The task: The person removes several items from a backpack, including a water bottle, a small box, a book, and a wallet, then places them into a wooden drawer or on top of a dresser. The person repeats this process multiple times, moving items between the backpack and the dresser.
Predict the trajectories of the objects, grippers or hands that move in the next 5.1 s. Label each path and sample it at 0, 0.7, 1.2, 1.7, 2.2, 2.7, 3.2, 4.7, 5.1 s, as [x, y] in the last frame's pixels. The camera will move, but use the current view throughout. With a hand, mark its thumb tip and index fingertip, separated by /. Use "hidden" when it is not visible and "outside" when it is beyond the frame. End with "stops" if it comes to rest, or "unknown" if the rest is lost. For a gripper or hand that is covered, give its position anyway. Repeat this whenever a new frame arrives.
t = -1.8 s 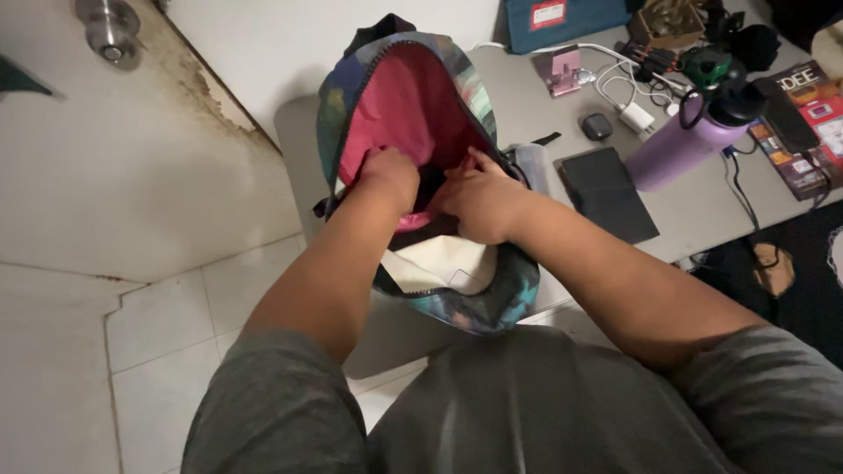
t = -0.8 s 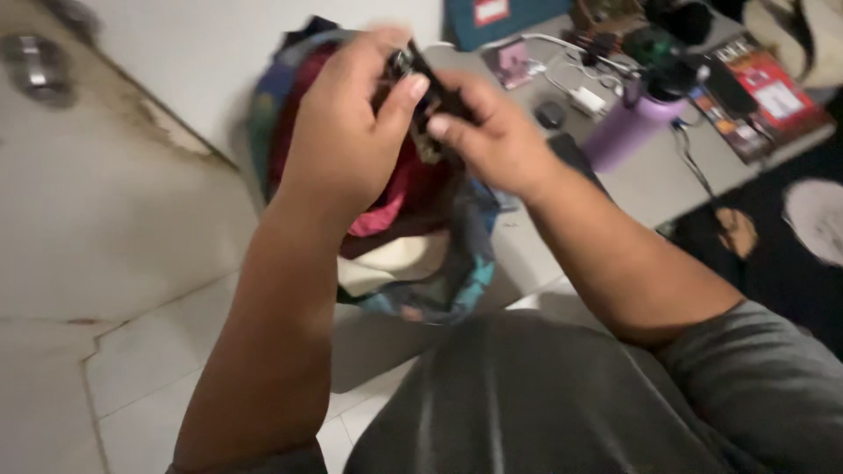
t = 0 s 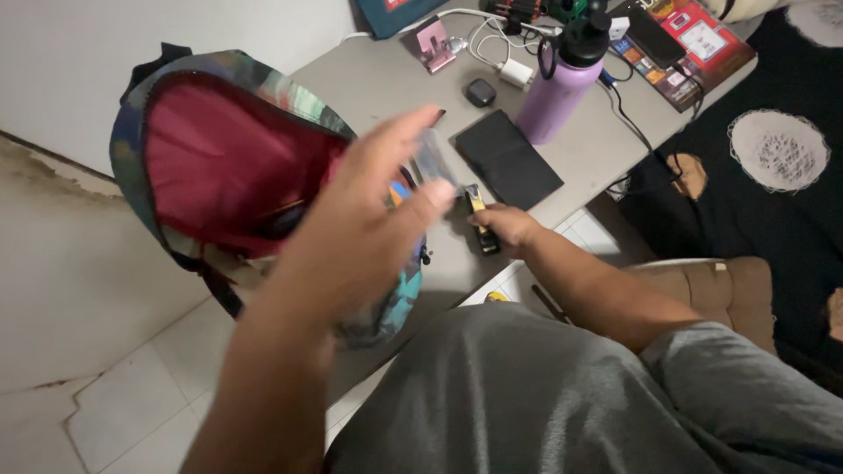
black and yellow stapler: [481, 219] [493, 233] [560, 280] outside outside hidden hidden hidden hidden
left hand: [428, 198]/[419, 127] [476, 256]/[465, 241] [555, 274]/[561, 251] outside outside unknown
right hand: [469, 217]/[468, 218] [504, 235]/[491, 229] [579, 297]/[564, 263] outside outside unknown

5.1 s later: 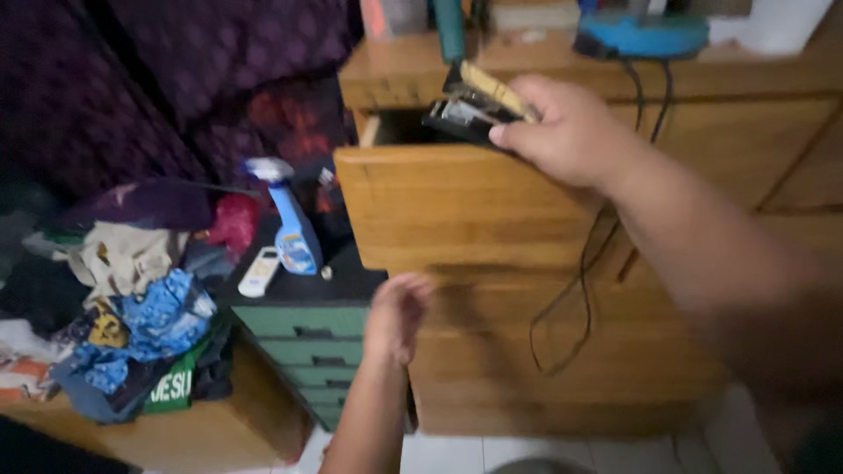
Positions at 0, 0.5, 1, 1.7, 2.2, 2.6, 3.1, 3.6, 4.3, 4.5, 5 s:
black and yellow stapler: [481, 108] [468, 120] [499, 130] [473, 195] [472, 155] [448, 120] [445, 98] [444, 103] [452, 82] [474, 98] [441, 292]
wooden dresser drawer: [468, 204] [488, 197] [501, 188] [502, 208] stops
green-lidded plastic container: hidden [496, 219] [496, 219] [496, 219] [496, 219] [496, 219] [511, 220] [518, 227] [506, 201] stops
clear plastic packaging: hidden hidden [465, 293] [465, 293] [465, 293] [465, 293] [465, 293] [465, 293] [533, 244] [574, 214] [588, 219]
left hand: [404, 277]/[409, 275] [447, 201]/[421, 157] [403, 282]/[389, 229] [311, 37]/[432, 57] [451, 173]/[459, 84] [412, 138]/[437, 102] [417, 114]/[451, 85] [423, 117]/[452, 85] [426, 100]/[455, 65] [436, 128]/[468, 93] [420, 268]/[468, 276]
right hand: [493, 133]/[500, 119] [482, 151]/[483, 127] [518, 161]/[503, 150] [501, 206]/[480, 216] [477, 176]/[456, 173] [494, 123]/[490, 135] [578, 266]/[471, 247] [577, 252]/[482, 231] [497, 251]/[511, 246] [552, 234]/[578, 218] [563, 266]/[590, 258]

